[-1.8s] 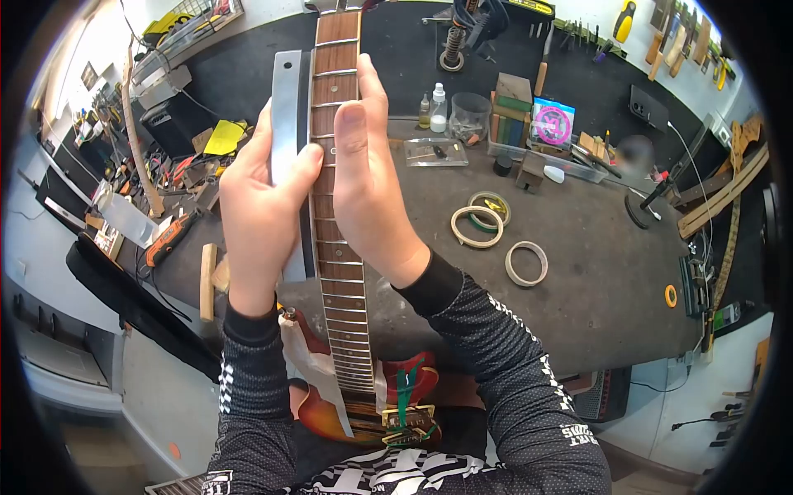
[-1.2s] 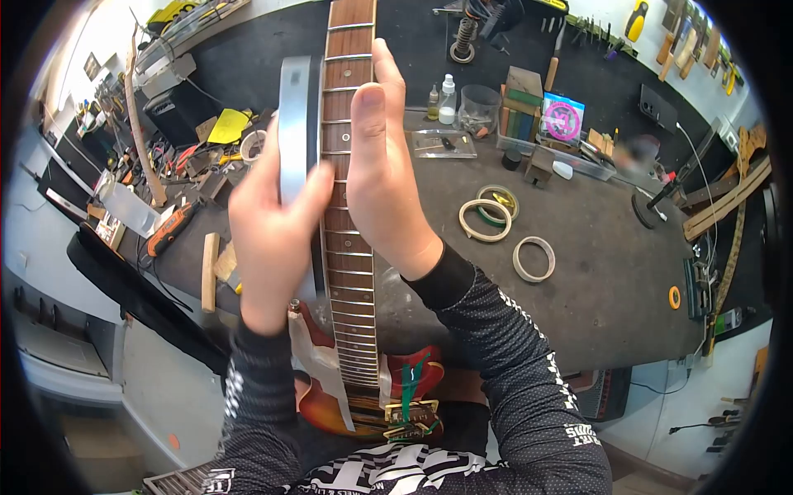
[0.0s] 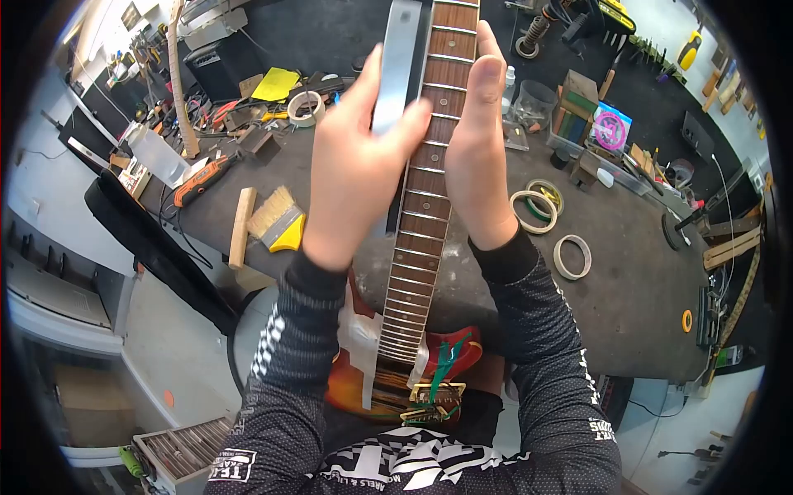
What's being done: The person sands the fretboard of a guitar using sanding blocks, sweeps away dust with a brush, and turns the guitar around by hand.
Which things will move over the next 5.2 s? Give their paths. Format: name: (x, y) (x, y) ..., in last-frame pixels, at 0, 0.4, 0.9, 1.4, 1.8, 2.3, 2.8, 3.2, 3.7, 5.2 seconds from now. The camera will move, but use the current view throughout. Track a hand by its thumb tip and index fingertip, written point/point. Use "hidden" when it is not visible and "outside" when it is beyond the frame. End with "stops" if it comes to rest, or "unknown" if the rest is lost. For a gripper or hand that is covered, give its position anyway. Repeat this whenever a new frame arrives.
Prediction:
red sunburst electric guitar: (413, 272) (409, 273) (410, 270) (423, 265) (430, 257) (411, 283) hidden hidden hidden (397, 311)
long metal sanding block: (396, 105) (385, 140) (374, 208) (410, 185) (419, 99) (377, 262) (369, 310) (369, 333) (364, 327) (253, 144)
left hand: (419, 132)/(393, 65) (413, 154)/(383, 88) (400, 220)/(368, 150) (402, 192)/(373, 125) (426, 105)/(399, 45) (393, 260)/(359, 196) (388, 312)/(351, 265) (381, 328)/(349, 294) (384, 317)/(350, 275) (285, 132)/(278, 103)
right hand: (492, 53)/(452, 16) (505, 57)/(469, 17) (504, 56)/(460, 16) (494, 62)/(469, 31) (503, 57)/(483, 23) (473, 90)/(476, 43) unknown

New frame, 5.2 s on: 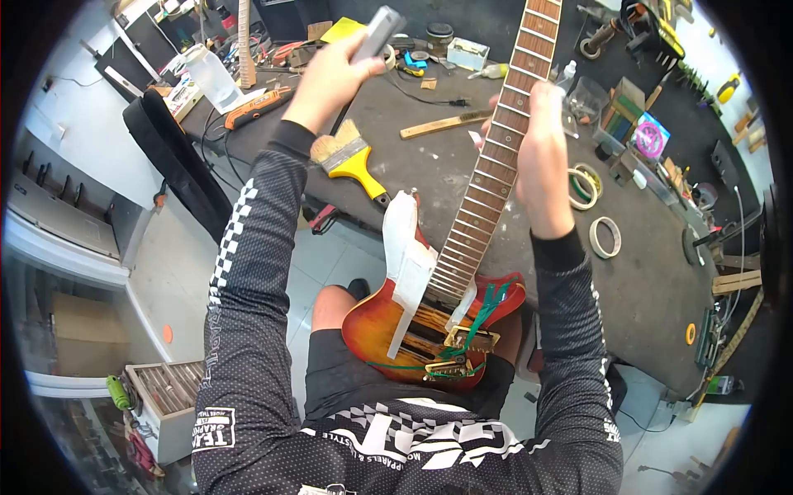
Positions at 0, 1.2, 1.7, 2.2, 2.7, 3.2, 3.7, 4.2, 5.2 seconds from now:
red sunburst electric guitar: (468, 235) (468, 410) (459, 378) (461, 358) (458, 360) (459, 361) (456, 379) (481, 385) (501, 471)
long metal sanding block: (362, 59) (350, 123) stops
yellow-handled paintbrush: (349, 160) (324, 157) hidden hidden (400, 420) (391, 401) (289, 344) (321, 409) (392, 146)
left hand: (379, 64)/(374, 38) (352, 184)/(358, 176) unknown
right hand: (541, 85)/(515, 82) (674, 336)/(619, 279) (682, 273)/(570, 216) (678, 243)/(560, 179) (692, 275)/(544, 169) (689, 292)/(547, 179) (659, 333)/(549, 242) (648, 360)/(585, 299) (635, 492)/(587, 454)

